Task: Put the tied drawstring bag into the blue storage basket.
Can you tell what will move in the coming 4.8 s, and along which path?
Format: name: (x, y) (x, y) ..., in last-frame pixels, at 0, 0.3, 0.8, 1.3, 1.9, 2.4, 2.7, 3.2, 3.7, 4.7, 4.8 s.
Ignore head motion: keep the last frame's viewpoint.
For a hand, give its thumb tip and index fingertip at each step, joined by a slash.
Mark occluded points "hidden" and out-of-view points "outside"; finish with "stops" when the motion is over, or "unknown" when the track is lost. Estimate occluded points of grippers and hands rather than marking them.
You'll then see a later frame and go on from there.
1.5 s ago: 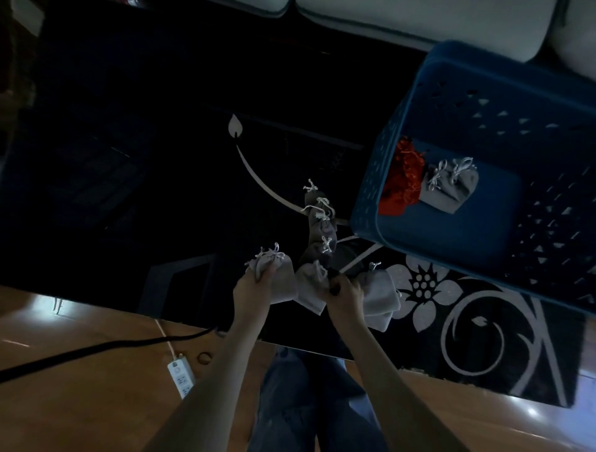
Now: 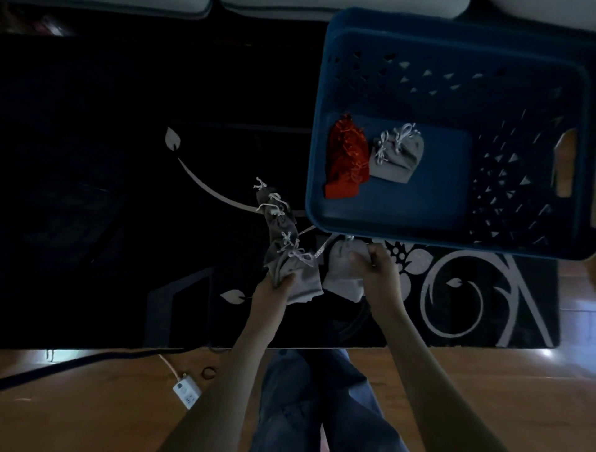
stack of light gray drawstring bags: (298, 277) (296, 274) (279, 278) (288, 270) (279, 220) (387, 172) (379, 191) (386, 169) (391, 184) stops
light gray drawstring bag: (347, 267) (348, 279) (329, 275) (302, 301) (281, 257) hidden hidden hidden hidden hidden hidden
left hand: (294, 273)/(297, 271) (295, 270)/(296, 265) (280, 277)/(285, 277) (278, 284)/(292, 285) (231, 193)/(278, 197) (387, 114)/(381, 137) (386, 178)/(390, 173) (376, 141)/(382, 118) (242, 210)/(246, 202) (258, 233)/(262, 231) (259, 234)/(265, 233)
right hand: (353, 256)/(358, 260) (357, 278)/(360, 279) (330, 275)/(337, 273) (309, 285)/(308, 265) (297, 238)/(285, 212) (406, 177)/(395, 167) (399, 197)/(396, 198) (400, 151)/(413, 139) (243, 216)/(233, 207) (289, 247)/(298, 224) (292, 246)/(303, 223)

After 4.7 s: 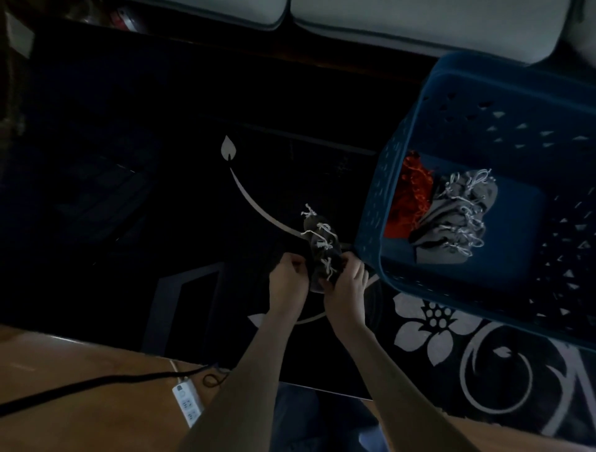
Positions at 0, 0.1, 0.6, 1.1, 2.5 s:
bunch of dark gray drawstring bags: (323, 252) (325, 251) (320, 254) (322, 252) (502, 221)
left hand: (299, 260)/(302, 258) (300, 261)/(305, 260) (288, 264)/(297, 256) (314, 230)/(323, 237) (469, 221)/(485, 233)
right hand: (328, 280)/(341, 257) (331, 279)/(346, 257) (332, 277)/(327, 264) (316, 265)/(322, 248) (512, 235)/(499, 228)

